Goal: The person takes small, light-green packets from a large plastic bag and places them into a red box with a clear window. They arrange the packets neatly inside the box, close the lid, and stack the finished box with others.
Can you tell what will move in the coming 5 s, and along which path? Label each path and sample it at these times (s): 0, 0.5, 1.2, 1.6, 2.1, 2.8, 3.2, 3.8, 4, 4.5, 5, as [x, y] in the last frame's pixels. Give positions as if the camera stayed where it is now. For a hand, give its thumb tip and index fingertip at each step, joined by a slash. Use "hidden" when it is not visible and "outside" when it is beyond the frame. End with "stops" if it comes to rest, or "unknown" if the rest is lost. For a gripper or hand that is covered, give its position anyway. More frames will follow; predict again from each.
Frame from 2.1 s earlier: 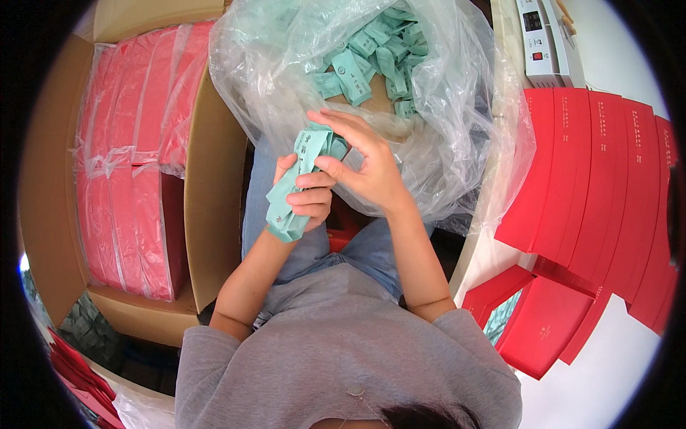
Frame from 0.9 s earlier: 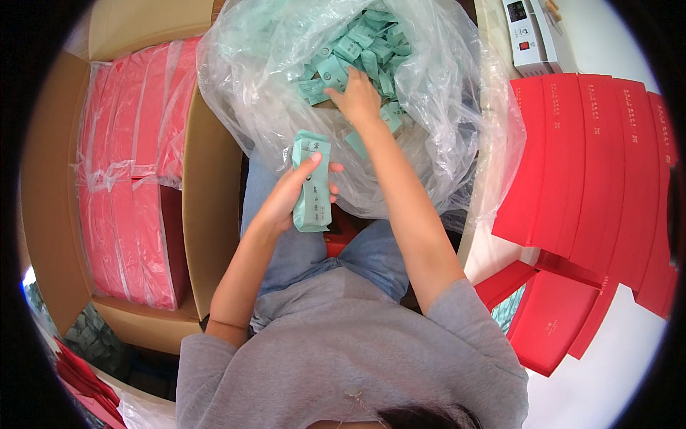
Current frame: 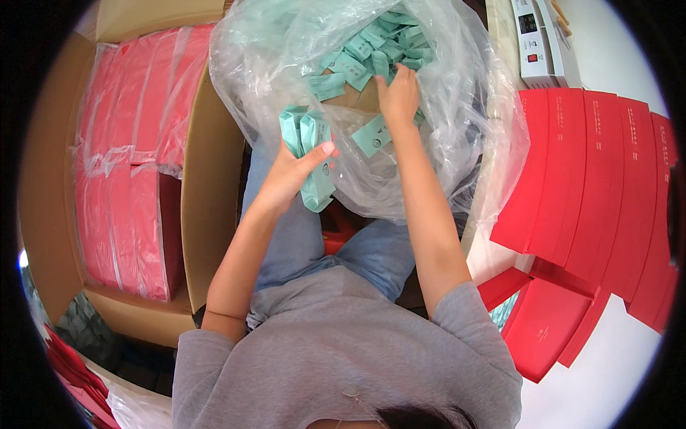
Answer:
bunch of light-green packets: [309, 156] [292, 140] [379, 203] [408, 235] [429, 232] [416, 242] [429, 258] [476, 381] [468, 363] [482, 364] [482, 364]
left hand: [331, 143]/[324, 129] [337, 152]/[272, 96] [397, 217]/[385, 144] [415, 246]/[420, 179] [431, 222]/[433, 199] [395, 241]/[432, 200] [405, 248]/[438, 219] [474, 341]/[483, 319] [470, 327]/[479, 314] [449, 296]/[457, 284] [350, 186]/[353, 174]
right hand: [387, 74]/[396, 68] [412, 152]/[418, 143] [405, 206]/[425, 183] [449, 231]/[444, 225] [424, 256]/[434, 242] [422, 286]/[417, 290] [439, 306]/[457, 301] [461, 384]/[470, 384] [459, 366]/[470, 366] [485, 366]/[489, 365] [380, 84]/[393, 72]

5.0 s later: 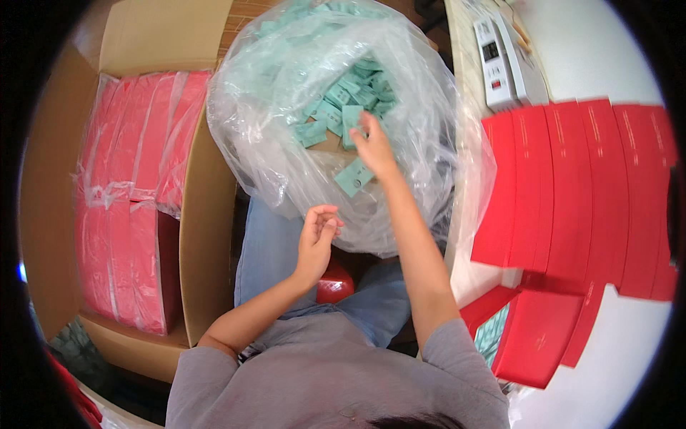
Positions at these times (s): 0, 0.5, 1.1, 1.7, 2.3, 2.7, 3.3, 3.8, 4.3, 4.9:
small bunch of light-green packets: hidden hidden [365, 110] [324, 173] [324, 184] [309, 184] [355, 210] [386, 260] [380, 303] [427, 308]
left hand: [334, 221]/[336, 210] [309, 203]/[315, 200] [304, 163]/[311, 158] [304, 139]/[331, 149] [323, 167]/[319, 159] [309, 175]/[310, 162] [379, 217]/[377, 194] [411, 255]/[408, 245] [394, 336]/[419, 278] [463, 325]/[472, 287]
right hand: [355, 127]/[367, 114] [376, 74]/[406, 82] [378, 117]/[383, 108] [320, 162]/[321, 133] [360, 126]/[373, 120] [367, 132]/[378, 124] [390, 219]/[387, 224] [428, 274]/[425, 265] [412, 329]/[432, 306] [426, 343]/[458, 338]

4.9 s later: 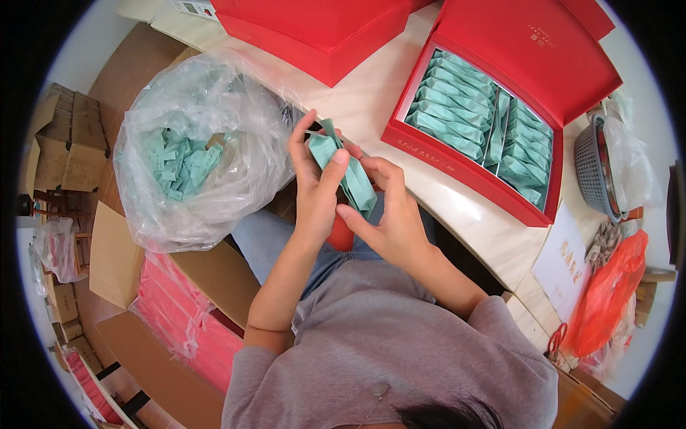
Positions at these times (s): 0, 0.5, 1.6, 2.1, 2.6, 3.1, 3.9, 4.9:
small bunch of light-green packets: [343, 169] [392, 178] [519, 183] [504, 185] [502, 185] [501, 188] [501, 188] hidden
translucent sheet with gold lettering: [564, 263] [564, 263] [564, 263] [564, 263] [564, 263] [564, 263] [565, 263] [492, 127]
left hand: [341, 150]/[310, 116] [338, 123]/[338, 93] [501, 154]/[526, 144] [500, 164]/[507, 153] [491, 167]/[494, 167] [526, 141]/[540, 122] [531, 163]/[538, 142] [429, 66]/[430, 54]
right hand: [345, 207]/[367, 163] [435, 192]/[442, 174] [545, 195]/[550, 182] [535, 204]/[537, 182] [538, 207]/[535, 197] [577, 192]/[575, 186] [539, 242]/[538, 250] [513, 152]/[521, 142]

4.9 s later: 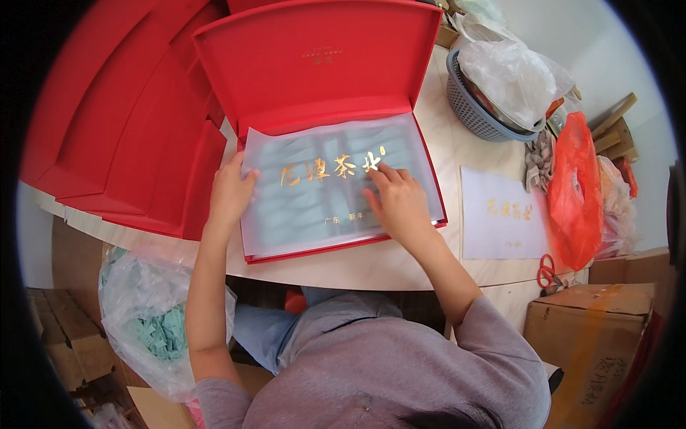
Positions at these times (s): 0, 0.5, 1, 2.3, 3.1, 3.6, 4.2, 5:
plastic-wrapped red box: hidden hidden hidden hidden hidden outside [304, 424] outside
left hand: [256, 171]/[253, 155] [227, 182]/[205, 161] [239, 227]/[236, 205] unknown
right hand: [367, 191]/[371, 173] [445, 63]/[426, 57] [440, 162]/[424, 158] unknown

